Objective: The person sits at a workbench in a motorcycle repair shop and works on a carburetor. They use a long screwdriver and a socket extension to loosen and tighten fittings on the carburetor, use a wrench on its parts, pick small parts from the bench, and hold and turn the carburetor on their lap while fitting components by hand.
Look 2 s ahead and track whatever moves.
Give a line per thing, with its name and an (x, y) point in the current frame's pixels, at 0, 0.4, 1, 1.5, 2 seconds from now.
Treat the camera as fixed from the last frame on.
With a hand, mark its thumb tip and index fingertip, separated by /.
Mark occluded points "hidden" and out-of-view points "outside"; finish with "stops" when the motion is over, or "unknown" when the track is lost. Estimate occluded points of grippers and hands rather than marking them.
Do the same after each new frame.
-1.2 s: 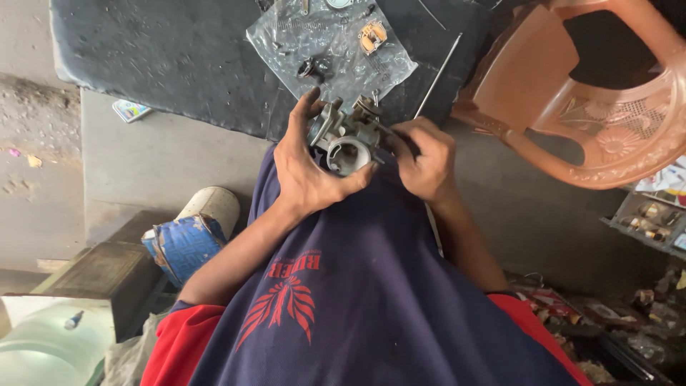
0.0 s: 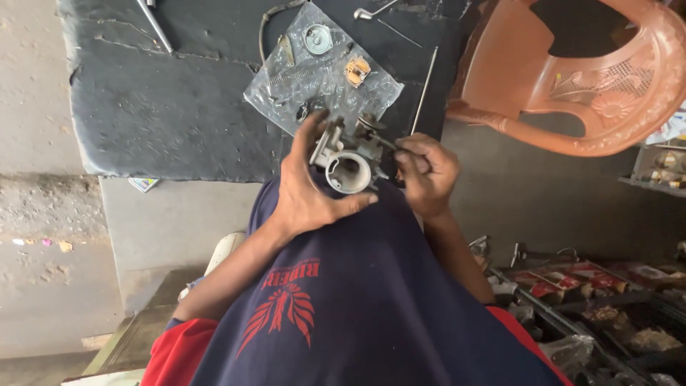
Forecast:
metal carburetor: (349, 157) (342, 177) stops
adjustment screw with spring: (386, 144) (374, 156) stops
left hand: (368, 194)/(315, 108) (365, 206)/(319, 140) stops
right hand: (398, 153)/(401, 148) (390, 154)/(386, 158) (384, 154)/(387, 151) (382, 155)/(385, 152) (377, 160)/(381, 153)

